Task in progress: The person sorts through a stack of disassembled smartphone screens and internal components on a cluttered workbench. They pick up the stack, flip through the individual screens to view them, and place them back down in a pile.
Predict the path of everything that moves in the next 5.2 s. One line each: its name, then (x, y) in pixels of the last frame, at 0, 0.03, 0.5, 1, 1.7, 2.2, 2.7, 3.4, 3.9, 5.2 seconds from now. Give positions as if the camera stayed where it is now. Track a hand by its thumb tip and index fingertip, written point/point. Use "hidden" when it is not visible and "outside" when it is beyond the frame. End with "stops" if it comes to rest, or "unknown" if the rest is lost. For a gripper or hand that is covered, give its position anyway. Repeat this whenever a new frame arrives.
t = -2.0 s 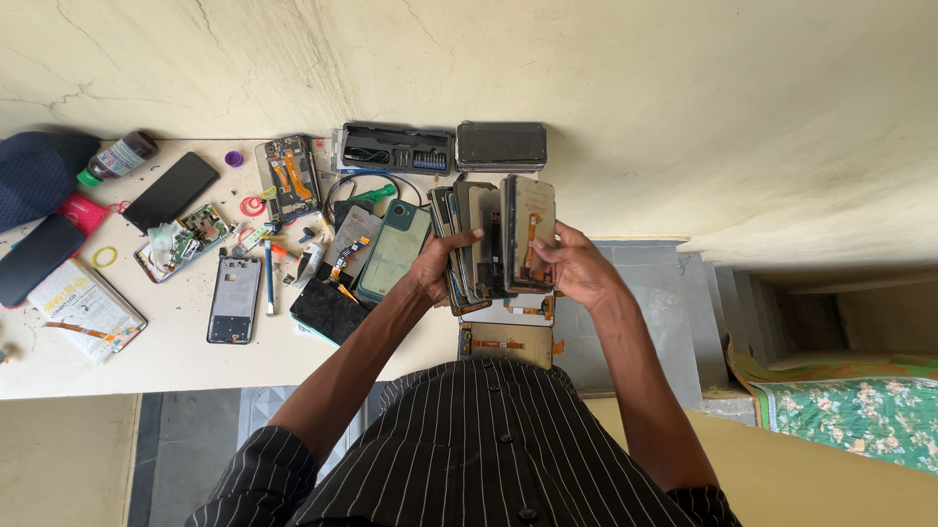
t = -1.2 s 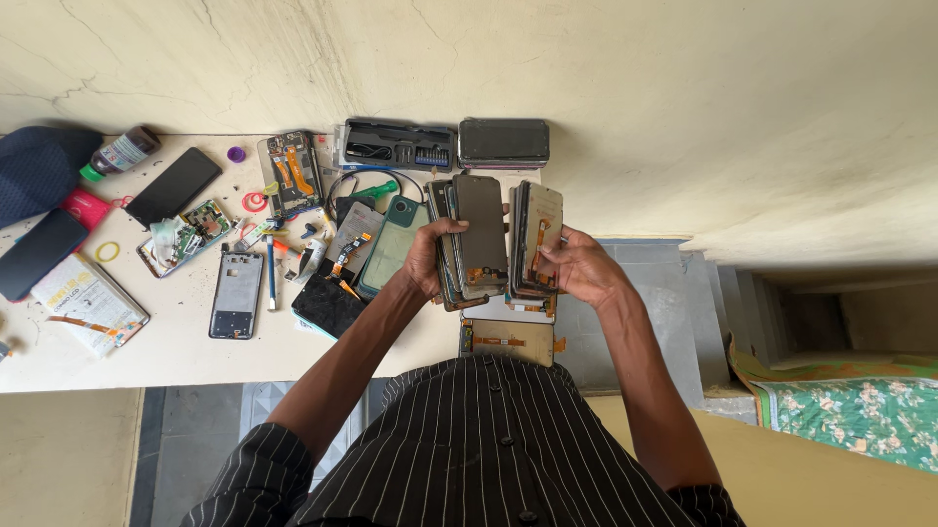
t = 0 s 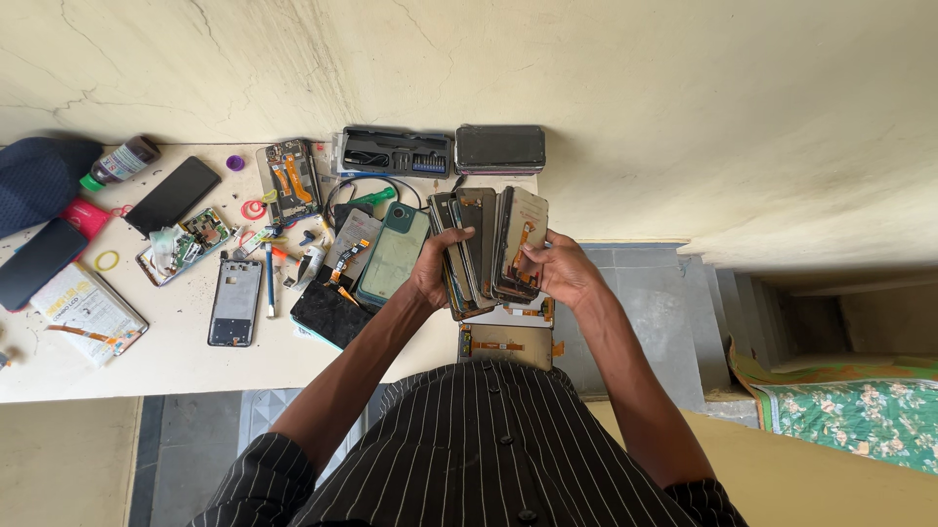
stack of phone screens with orange flex cables: (491, 246) (491, 246) (504, 241) (501, 245) (499, 242) (500, 241) (496, 246) (502, 244) (505, 241) (511, 243)
left hand: (467, 233)/(489, 241) (467, 233)/(487, 239) (466, 232)/(485, 236) (491, 240)/(497, 237) (468, 232)/(495, 220) (486, 234)/(491, 230) (471, 221)/(496, 233) (488, 239)/(490, 228) (470, 216)/(494, 226) (481, 235)/(468, 220)
right hand: (524, 248)/(519, 232) (527, 248)/(521, 233) (567, 235)/(558, 222) (524, 244)/(524, 219) (564, 246)/(557, 234) (531, 246)/(526, 222) (535, 255)/(524, 235) (540, 250)/(531, 227) (547, 242)/(537, 232) (559, 247)/(550, 230)

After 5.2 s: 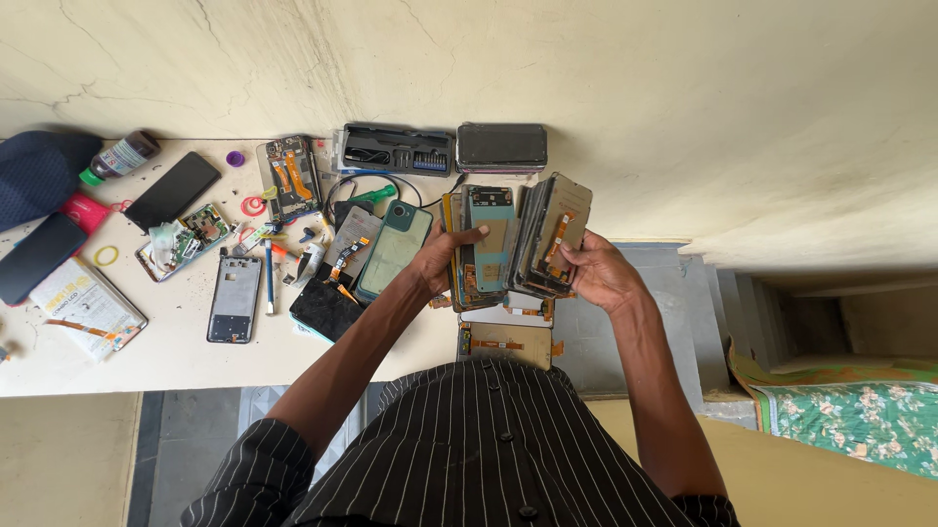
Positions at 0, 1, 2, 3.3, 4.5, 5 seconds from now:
stack of phone screens with orange flex cables: (513, 242) (504, 238) hidden (517, 256) (497, 253) (520, 241)
left hand: (483, 233)/(470, 218) (487, 232)/(481, 214) (493, 237)/(495, 216) (448, 193)/(485, 202) (454, 205)/(456, 212) (497, 247)/(470, 245)
right hand: (562, 246)/(553, 228) (570, 245)/(562, 230) (550, 255)/(536, 238) (568, 247)/(558, 236) (500, 264)/(480, 229) (528, 242)/(541, 255)

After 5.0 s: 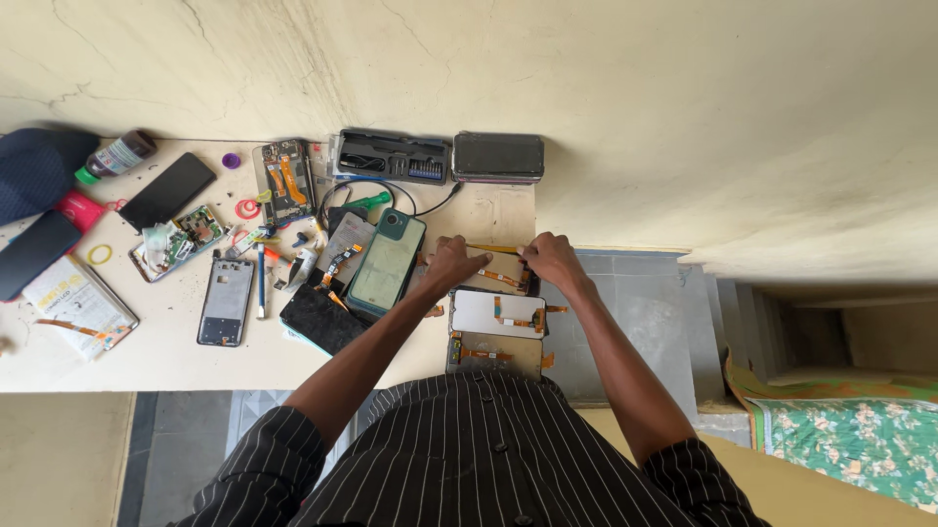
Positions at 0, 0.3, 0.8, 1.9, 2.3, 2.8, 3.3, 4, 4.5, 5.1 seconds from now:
stack of phone screens with orange flex cables: (492, 269) (506, 252) (506, 252) (506, 252) (506, 252) (506, 252) (506, 252) hidden hidden hidden
stack of black and beige phone screens: (497, 157) (497, 157) (499, 158) (529, 177) (498, 253) (476, 232) (470, 234) (487, 235) stops
left hand: (491, 257)/(464, 254) (494, 254)/(467, 264) (470, 190)/(470, 181) (446, 130)/(477, 155) (489, 225)/(519, 249) (475, 213)/(495, 227) (472, 220)/(488, 228) (476, 229)/(477, 226) (485, 230)/(484, 220) (462, 212)/(487, 222)
right hand: (522, 253)/(534, 266) (526, 247)/(528, 245) (529, 164)/(540, 177) (566, 171)/(568, 164) (525, 235)/(525, 202) (486, 265)/(503, 227) (500, 270)/(499, 227) (534, 236)/(525, 216) (496, 279)/(523, 215) (554, 229)/(526, 216)

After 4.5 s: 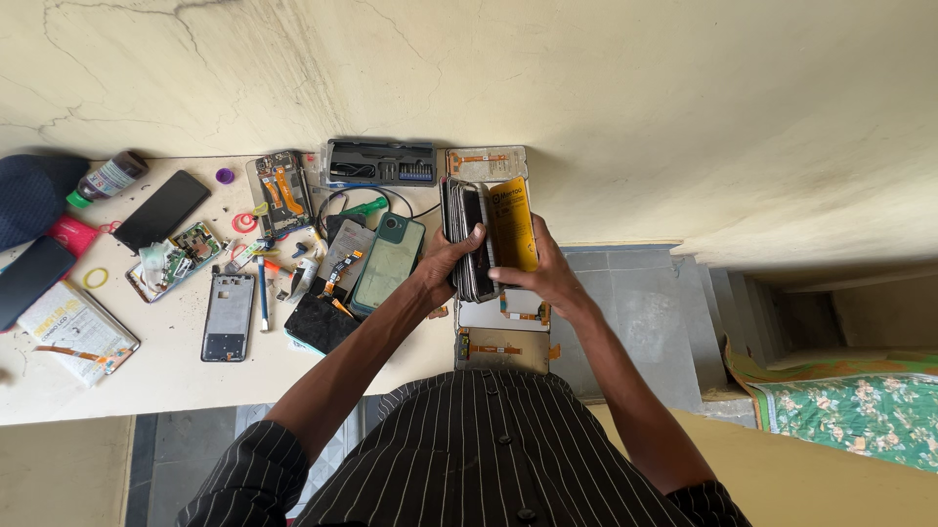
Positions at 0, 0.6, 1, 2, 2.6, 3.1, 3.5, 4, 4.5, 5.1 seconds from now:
left hand: (482, 232)/(479, 222) (458, 215)/(483, 224) (470, 217)/(481, 222) (480, 234)/(485, 231) (450, 224)/(478, 229) (465, 237)/(492, 244) (482, 260)/(492, 233) stops
right hand: (496, 279)/(518, 214) (549, 226)/(521, 215) (547, 229)/(521, 214) (485, 280)/(510, 226) (546, 229)/(529, 218) (527, 256)/(532, 256) (535, 236)/(528, 237) (542, 227)/(531, 220) stops

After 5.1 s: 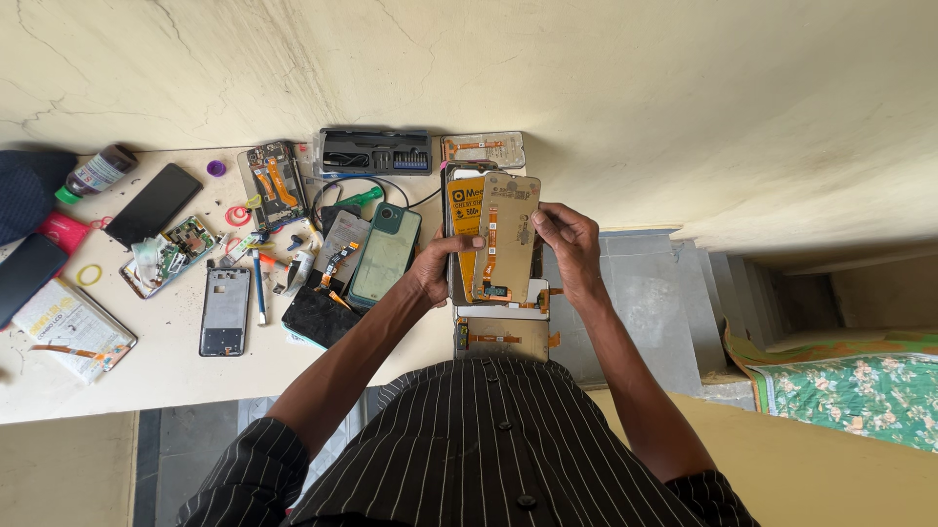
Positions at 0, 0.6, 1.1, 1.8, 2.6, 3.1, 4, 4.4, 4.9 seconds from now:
left hand: (478, 245)/(488, 222) (484, 248)/(485, 220) (484, 247)/(488, 215) (478, 241)/(490, 223) (459, 233)/(482, 223) (434, 233)/(494, 234) (454, 241)/(494, 244) (455, 232)/(493, 241) (466, 242)/(489, 232)
right hand: (537, 218)/(528, 211) (523, 184)/(520, 179) (513, 181)/(512, 174) (550, 189)/(542, 185) (504, 246)/(532, 192) (473, 234)/(496, 201) (478, 248)/(466, 241) (486, 227)/(478, 228) (521, 229)/(525, 217)

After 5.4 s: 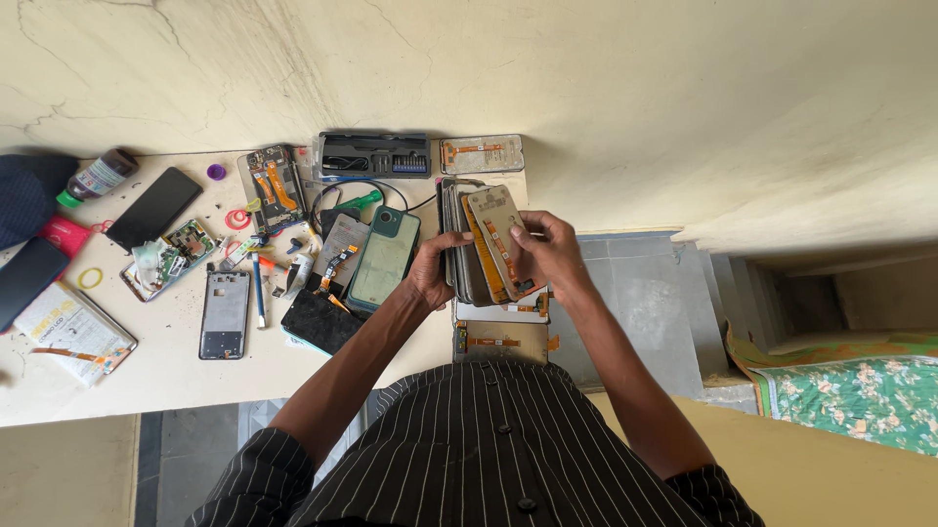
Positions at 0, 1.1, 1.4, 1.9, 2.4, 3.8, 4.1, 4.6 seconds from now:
left hand: (466, 237)/(485, 232) (459, 238)/(472, 230) (460, 239)/(469, 235) (472, 247)/(475, 234) (455, 247)/(460, 229) (476, 248)/(476, 225) (483, 249)/(481, 225) (460, 231)/(474, 227)
right hand: (515, 232)/(515, 223) (539, 236)/(530, 225) (545, 231)/(533, 217) (518, 247)/(513, 223) (540, 241)/(531, 226) (530, 243)/(525, 224) (513, 246)/(508, 223) (539, 245)/(535, 224)

